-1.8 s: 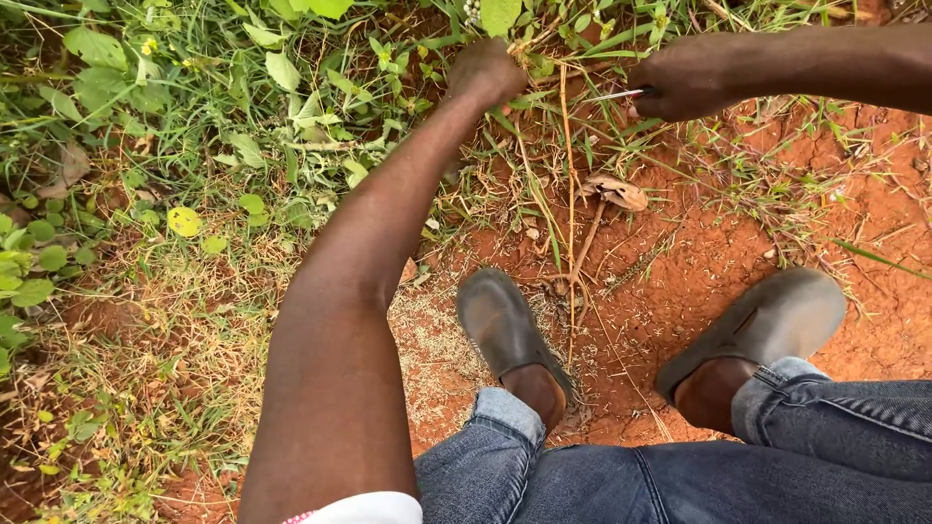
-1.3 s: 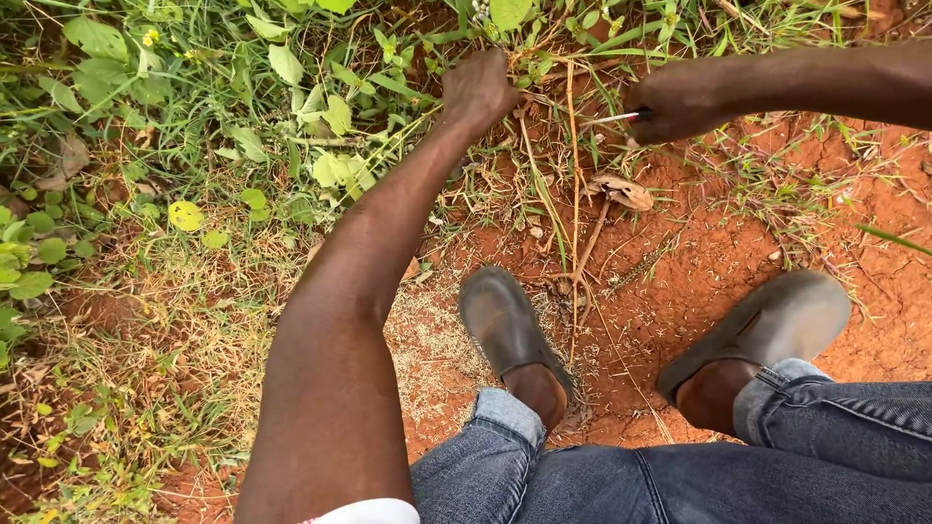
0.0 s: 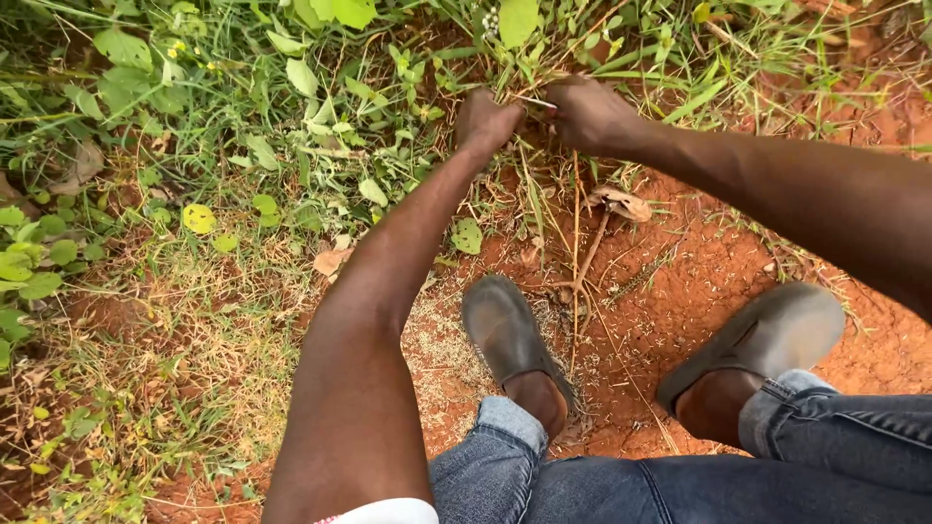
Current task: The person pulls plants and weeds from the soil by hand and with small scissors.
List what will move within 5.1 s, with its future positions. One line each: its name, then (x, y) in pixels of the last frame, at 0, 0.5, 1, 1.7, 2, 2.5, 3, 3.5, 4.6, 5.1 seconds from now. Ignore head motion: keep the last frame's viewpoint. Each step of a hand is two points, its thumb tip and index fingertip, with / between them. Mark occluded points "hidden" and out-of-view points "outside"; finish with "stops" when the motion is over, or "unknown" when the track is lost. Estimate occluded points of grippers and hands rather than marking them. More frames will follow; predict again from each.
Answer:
small scissors with red and black handle: (548, 105) (548, 111) (545, 110) (542, 113) (551, 112) (562, 103) (571, 100) stops
bunch of leafy weeds with roots: (510, 111) (507, 117) (504, 116) (482, 121) (476, 121) (490, 125) (467, 134) (377, 155) (476, 131) (479, 143)
left hand: (510, 115)/(501, 110) (501, 126)/(500, 125) (511, 123)/(490, 100) (480, 115)/(486, 115) (490, 113)/(487, 111) (526, 114)/(503, 98) (478, 88)/(494, 90) (416, 128)/(416, 152) (507, 114)/(506, 107) (513, 119)/(508, 114)
right hand: (569, 114)/(560, 119) (562, 129)/(547, 114) (572, 121)/(558, 121) (574, 129)/(560, 127) (575, 129)/(556, 126) (551, 130)/(552, 130) (557, 123)/(554, 125) stops

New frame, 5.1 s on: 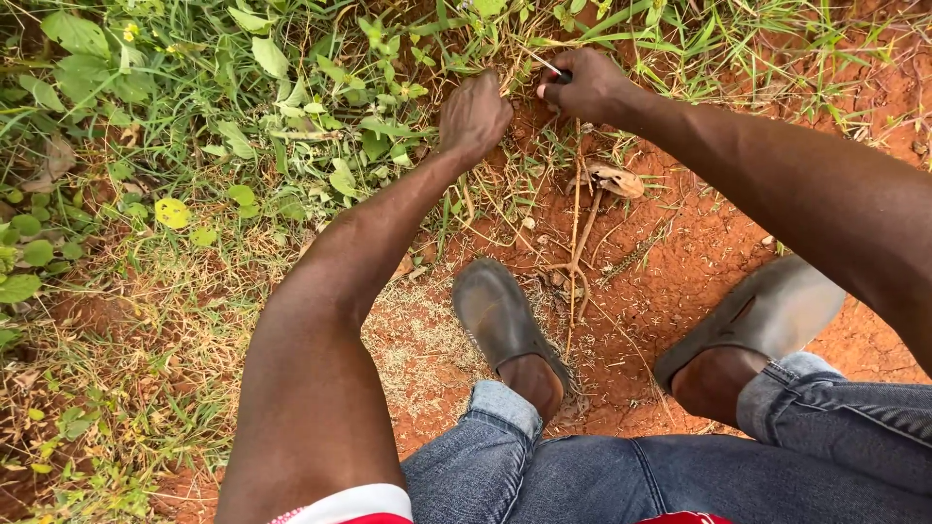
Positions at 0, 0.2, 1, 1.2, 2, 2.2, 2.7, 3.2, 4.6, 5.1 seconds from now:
bunch of leafy weeds with roots: (466, 124) (467, 125) (438, 102) (438, 99) (458, 99) (458, 101) (450, 108) (445, 106) (464, 91) (481, 129)
left hand: (500, 96)/(494, 91) (497, 109)/(492, 97) (442, 80)/(468, 57) (442, 79)/(470, 55) (476, 79)/(476, 79) (478, 81)/(476, 77) (475, 85)/(454, 58) (456, 72)/(473, 59) (470, 78)/(477, 76) (507, 132)/(496, 127)

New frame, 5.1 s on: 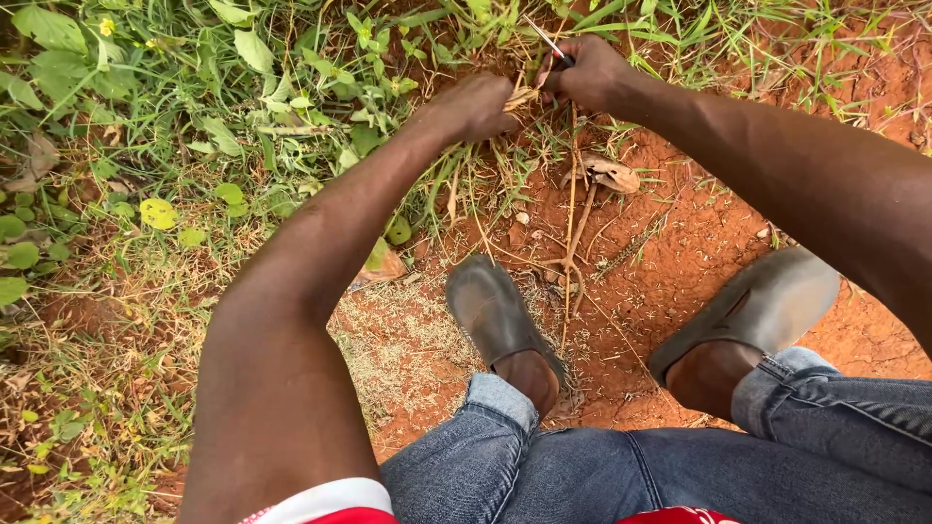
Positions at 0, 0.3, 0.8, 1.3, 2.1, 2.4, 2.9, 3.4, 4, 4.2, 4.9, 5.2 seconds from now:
bunch of leafy weeds with roots: (473, 121) (453, 124) (443, 95) (411, 91) (438, 100) (437, 109) (451, 103) (468, 120) (443, 97) (446, 95) (457, 118) (431, 101)
left hand: (500, 123)/(489, 118) (466, 112)/(471, 116) (447, 61)/(467, 27) (426, 57)/(474, 42) (470, 73)/(465, 73) (467, 78)/(466, 76) (473, 80)/(470, 72) (477, 87)/(493, 53) (466, 63)/(473, 38) (455, 56)/(464, 29) (466, 95)/(487, 79) (443, 66)/(468, 53)

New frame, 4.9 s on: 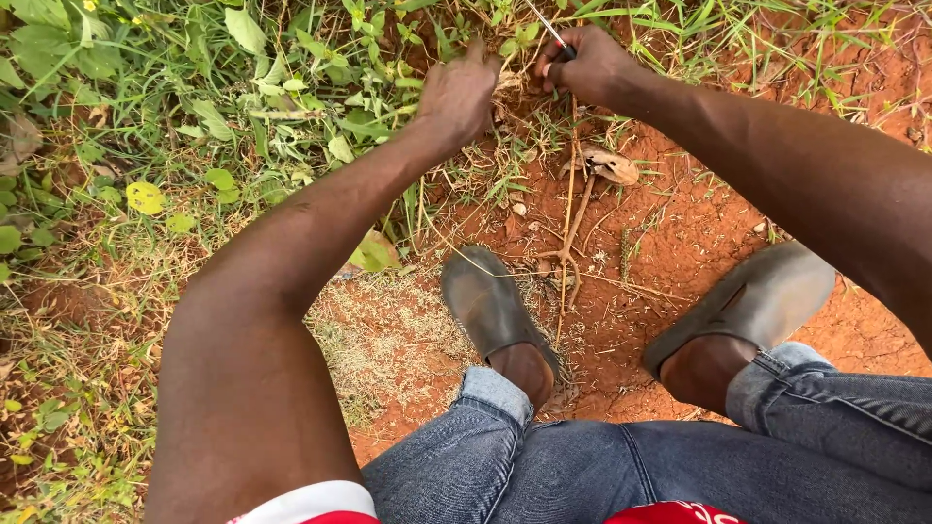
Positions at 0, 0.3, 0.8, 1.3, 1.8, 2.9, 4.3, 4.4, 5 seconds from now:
bunch of leafy weeds with roots: (451, 114) (425, 96) (411, 91) (428, 99) (443, 124) (451, 126) (452, 92) (454, 81) (448, 94)
left hand: (460, 90)/(482, 74) (437, 61)/(462, 47) (430, 51)/(445, 30) (446, 67)/(448, 80) (470, 82)/(473, 95) (486, 96)/(481, 90) (479, 45)/(493, 22) (477, 41)/(485, 18) (478, 63)/(482, 64)

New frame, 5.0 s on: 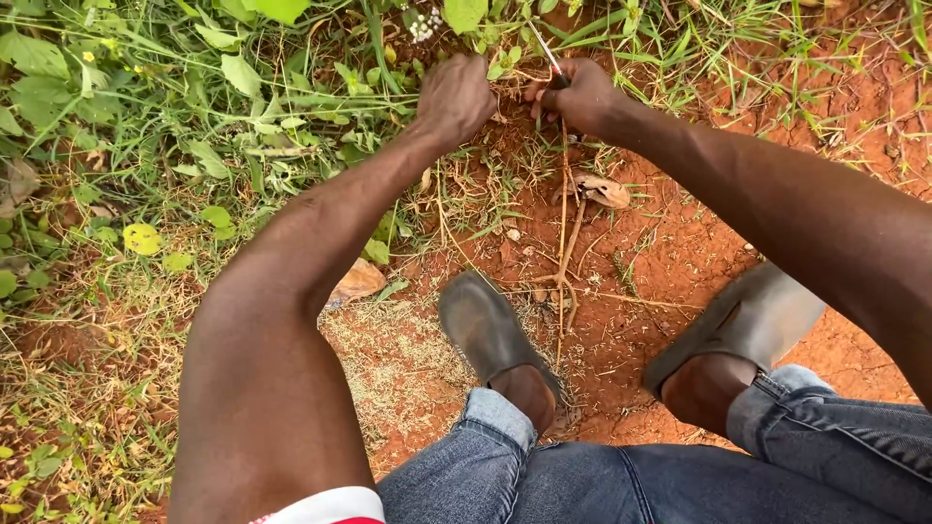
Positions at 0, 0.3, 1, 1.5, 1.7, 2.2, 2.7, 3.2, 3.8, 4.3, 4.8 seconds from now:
small scissors with red and black handle: (558, 71) (559, 68) (565, 66) (539, 68) (532, 77) (516, 96) (506, 102) (522, 127) (556, 133) (548, 75) (489, 43)
bunch of leafy weeds with roots: (444, 116) (440, 122) (359, 109) (404, 122) (424, 123) (476, 126) (473, 139) (428, 175) (426, 117) (468, 146) (477, 157)
left hand: (473, 87)/(476, 87) (465, 96)/(473, 77) (417, 104)/(447, 74) (437, 84)/(456, 73) (467, 81)/(469, 77) (498, 80)/(491, 81) (489, 96)/(481, 95) (448, 150)/(456, 151) (461, 75)/(471, 54) (474, 87)/(475, 86) (470, 93)/(467, 99)
right hand: (539, 95)/(532, 100) (542, 97)/(531, 96) (552, 81)/(540, 92) (541, 87)/(540, 87) (537, 101)/(549, 70) (504, 115)/(500, 126) (491, 122)/(491, 131) (505, 166)/(513, 179) (545, 171)/(554, 188) (536, 109)/(534, 126) (519, 29)/(518, 42)

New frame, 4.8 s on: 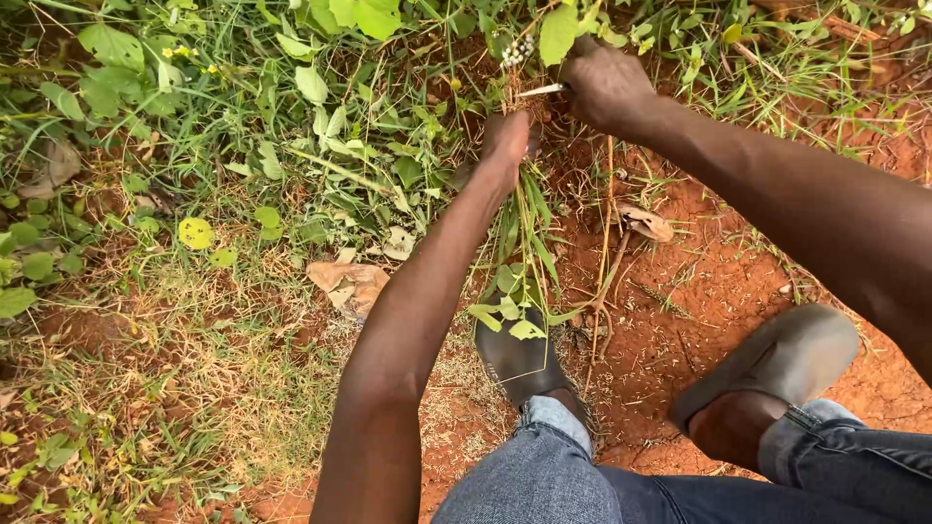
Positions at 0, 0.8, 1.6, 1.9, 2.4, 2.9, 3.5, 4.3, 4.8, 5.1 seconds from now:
small scissors with red and black handle: (555, 89) (556, 96) (567, 107) (559, 125) (583, 86) (624, 78) (650, 50) (653, 82) (665, 86) (671, 82)
bunch of leafy weeds with roots: (521, 189) (500, 157) (561, 170) (568, 189) (572, 187) (558, 212) (561, 250) (478, 150) (490, 191) (489, 179)
left hand: (526, 130)/(522, 135) (529, 102)/(516, 101) (516, 93)/(533, 98) (544, 99)/(549, 107) (531, 119)/(544, 122) (551, 124)/(556, 143) (577, 178)/(579, 190) (495, 97)/(499, 84) (534, 150)/(533, 155) (523, 132)/(533, 115)
right hand: (586, 81)/(581, 93) (576, 116)/(579, 113) (555, 138)/(563, 132) (553, 148)/(560, 160) (566, 115)/(569, 131) (605, 100)/(599, 113) (632, 88)/(625, 105) (644, 105)/(643, 111) (658, 105)/(686, 108) (666, 99)/(686, 100)

